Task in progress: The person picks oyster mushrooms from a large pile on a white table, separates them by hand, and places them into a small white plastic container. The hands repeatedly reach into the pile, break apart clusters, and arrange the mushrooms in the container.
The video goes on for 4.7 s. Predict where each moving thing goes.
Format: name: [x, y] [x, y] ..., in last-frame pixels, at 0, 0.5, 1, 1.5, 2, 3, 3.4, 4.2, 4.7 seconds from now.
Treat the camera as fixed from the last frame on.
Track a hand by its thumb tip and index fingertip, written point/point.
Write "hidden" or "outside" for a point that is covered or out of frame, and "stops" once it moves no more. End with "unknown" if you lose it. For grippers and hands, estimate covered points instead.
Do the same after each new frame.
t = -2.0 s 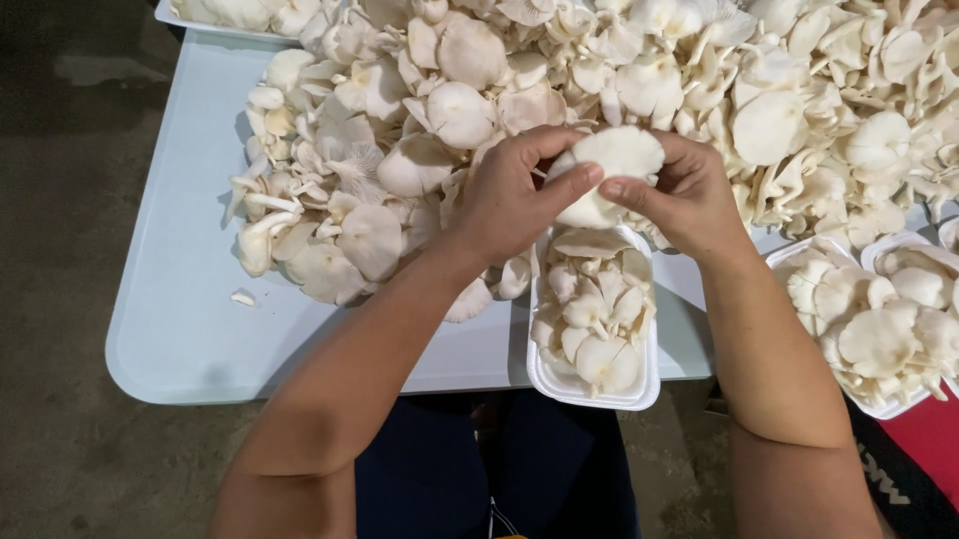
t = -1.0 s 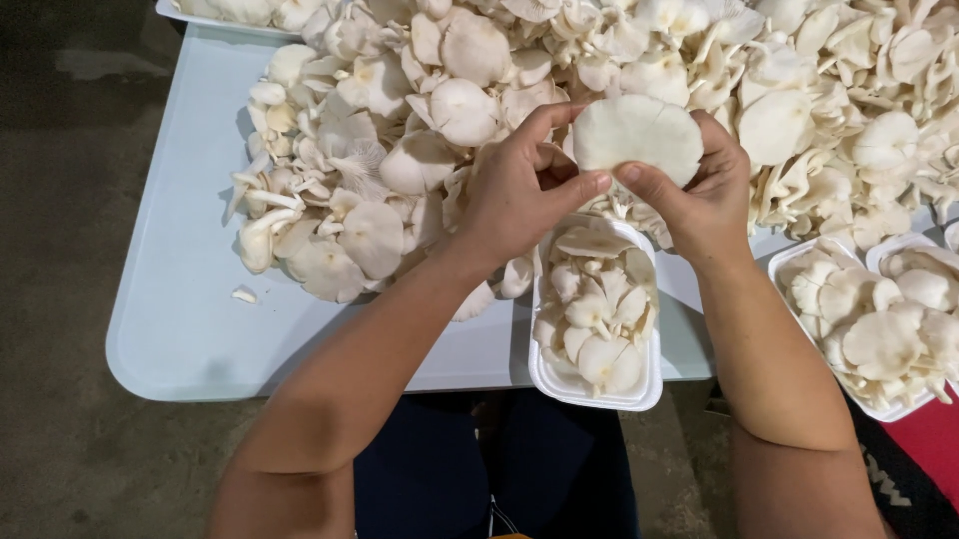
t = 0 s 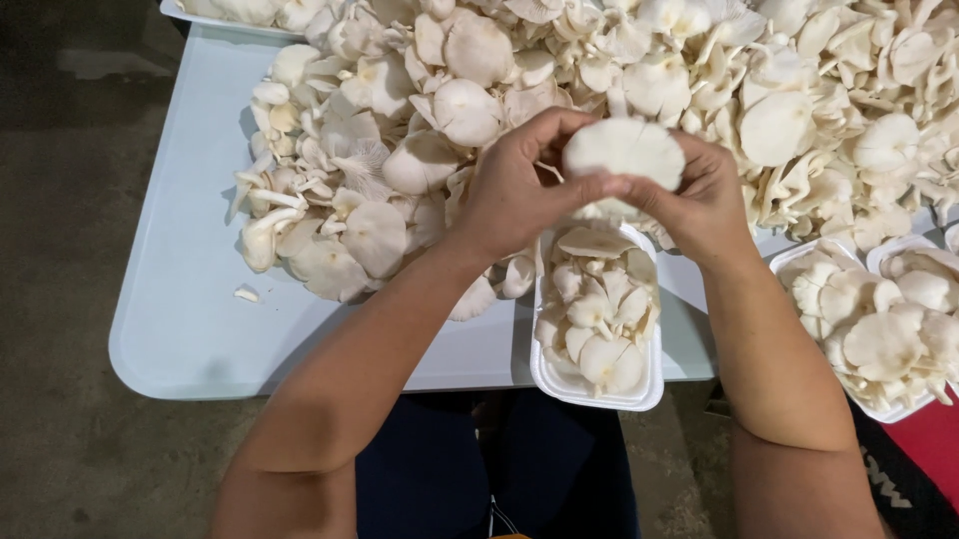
large white oyster mushroom cap: [623, 156] [610, 182] [607, 187] [625, 151] [573, 114] [712, 233] [691, 234] stops
medium round oyster mushroom: hidden hidden hidden hidden hidden [653, 193] [653, 193] [672, 165] [710, 134]
left hand: [616, 187]/[603, 136] [571, 130]/[584, 170] [605, 157]/[596, 186] [573, 125]/[590, 120] [563, 128]/[535, 59] [553, 180]/[599, 149] [560, 168]/[599, 136] [583, 164]/[596, 139] [602, 178]/[611, 121]
right hand: [602, 187]/[619, 162] [590, 206]/[609, 189] [586, 210]/[608, 196] [634, 163]/[643, 149] [672, 133]/[660, 115] [720, 202]/[717, 187] [710, 132]/[723, 151] [661, 162]/[672, 147] [700, 123]/[719, 115]

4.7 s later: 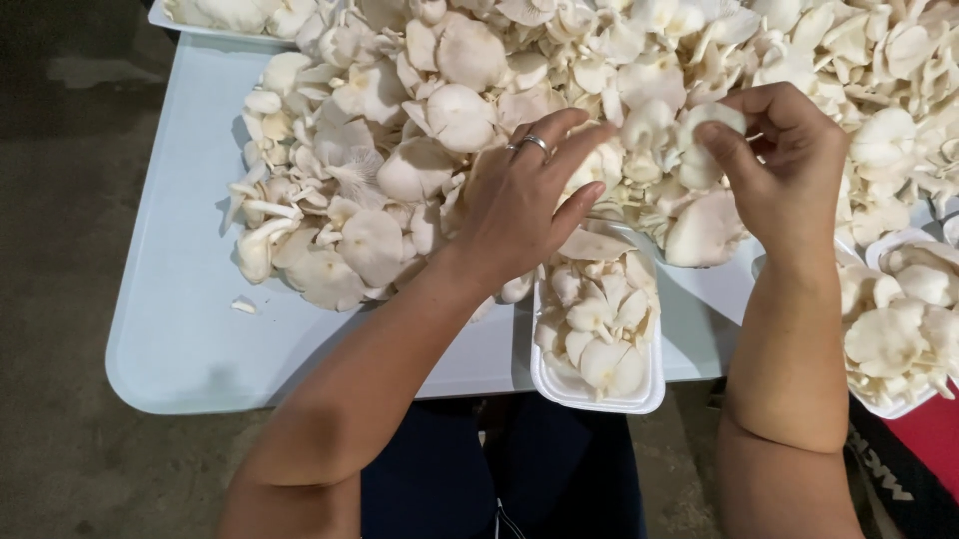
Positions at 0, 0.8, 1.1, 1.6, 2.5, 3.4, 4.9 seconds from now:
medium round oyster mushroom: [709, 135] [645, 169] [647, 167] [651, 153] [679, 175] [609, 307] [610, 324]
small white oyster mushroom with stem: [598, 162] [581, 166] [572, 160] [579, 192] [587, 164] stops
left hand: [601, 183]/[609, 125] [599, 180]/[617, 153] [602, 172]/[594, 154] [607, 214]/[617, 185] [546, 179]/[564, 172] [562, 203]/[565, 188] [504, 191]/[543, 205]
right hand: [699, 124]/[718, 116] [635, 178]/[642, 135] [624, 187]/[628, 151] [640, 166]/[659, 139] [669, 184]/[685, 146] [609, 333]/[619, 319] [642, 160]/[655, 166]

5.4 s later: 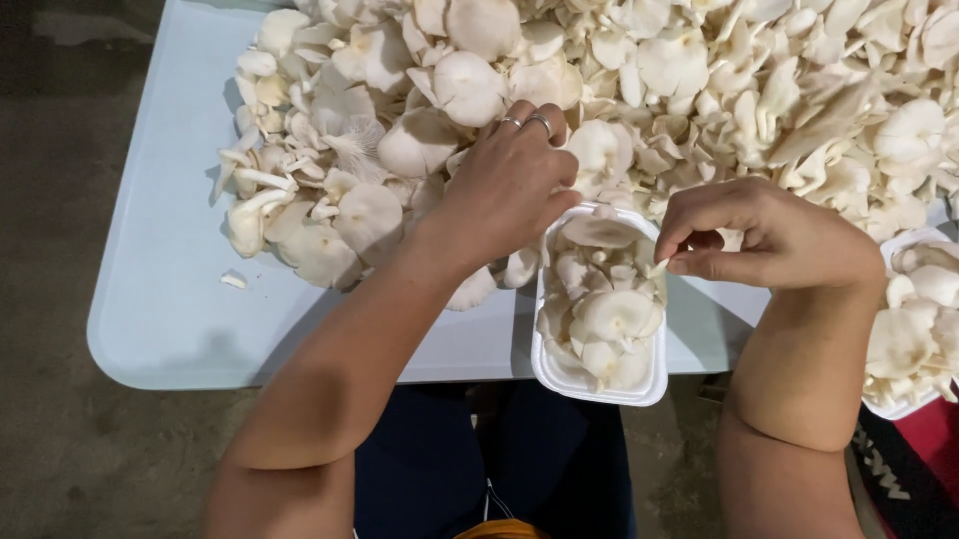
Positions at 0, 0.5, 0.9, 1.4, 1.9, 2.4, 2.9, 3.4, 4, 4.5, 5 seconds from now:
small white oyster mushroom with stem: [599, 150] [599, 150] [599, 150] [599, 150] [599, 150] [668, 112] [701, 92] [648, 122] [656, 118] [696, 93] [745, 106]
tiny mushroom sliver: [659, 266] [637, 251] hidden hidden hidden hidden hidden hidden hidden hidden hidden
small mushroom fragment: hidden hidden hidden hidden hidden hidden hidden [604, 173] [615, 156] [591, 174] [644, 247]
left hand: [576, 195]/[550, 194] [524, 196]/[531, 204] [523, 197]/[534, 207] [569, 108]/[576, 133] [590, 112]/[580, 122] [605, 125]/[571, 186] [597, 164]/[609, 111] [591, 173]/[618, 155] [605, 177]/[628, 135] [589, 173]/[611, 174] [617, 242]/[636, 242]
right hand: [676, 269]/[654, 268] [646, 258]/[644, 256] [663, 234]/[656, 227] [732, 114]/[742, 122] [607, 149]/[601, 114] [656, 130]/[669, 97] [694, 105]/[717, 78] [644, 140]/[660, 102] [646, 138]/[672, 107] [685, 114]/[713, 90] [756, 95]/[761, 84]

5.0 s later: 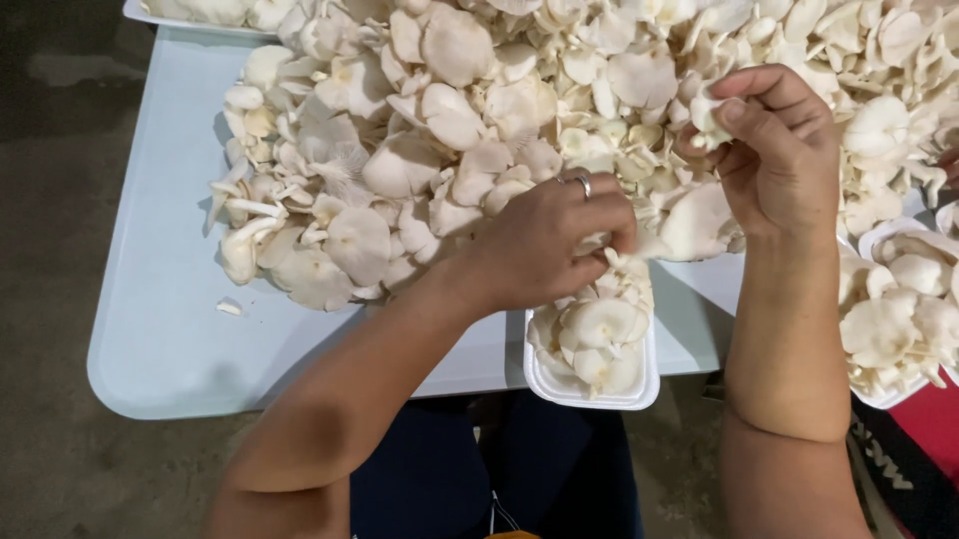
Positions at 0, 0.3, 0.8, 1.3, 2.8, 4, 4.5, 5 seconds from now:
small white oyster mushroom with stem: [710, 115] [689, 123] [689, 142] [638, 276] hidden [611, 281] stops
small round white mushroom: hidden hidden hidden hidden hidden hidden [731, 60] [623, 132]
left hand: [598, 251]/[614, 251] [597, 266]/[612, 270] [584, 205]/[613, 210] [632, 220]/[653, 192] [640, 281]/[615, 246] [629, 257]/[629, 225] [624, 235]/[621, 216] [605, 185]/[586, 113]
right hand: [720, 104]/[723, 94] [699, 117]/[697, 104] [704, 137]/[701, 117] [628, 296]/[604, 276] [630, 289]/[617, 279] [776, 92]/[762, 75] [739, 78]/[722, 55] [671, 120]/[655, 127]

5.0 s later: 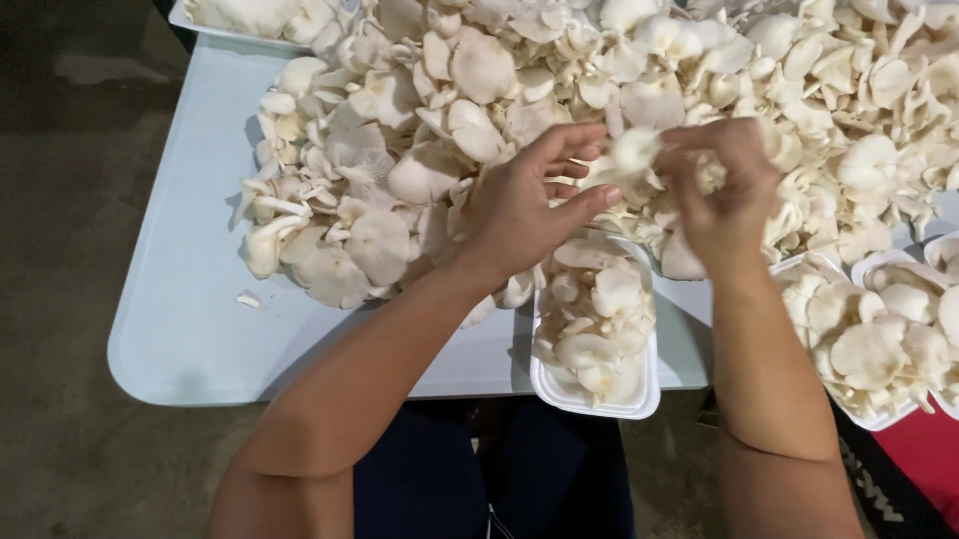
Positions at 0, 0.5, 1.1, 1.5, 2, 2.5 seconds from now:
small round white mushroom: [634, 153] [603, 176] [660, 121] [672, 114] hidden hidden
left hand: [617, 198]/[602, 133] [593, 191]/[601, 129] [606, 174]/[605, 149] [600, 173]/[601, 154] [584, 149]/[591, 129] [607, 155]/[601, 121]
right hand: [678, 143]/[664, 149] [622, 175]/[622, 166] [679, 136]/[689, 132] [683, 133]/[691, 130] [690, 130]/[695, 137] [679, 160]/[689, 162]

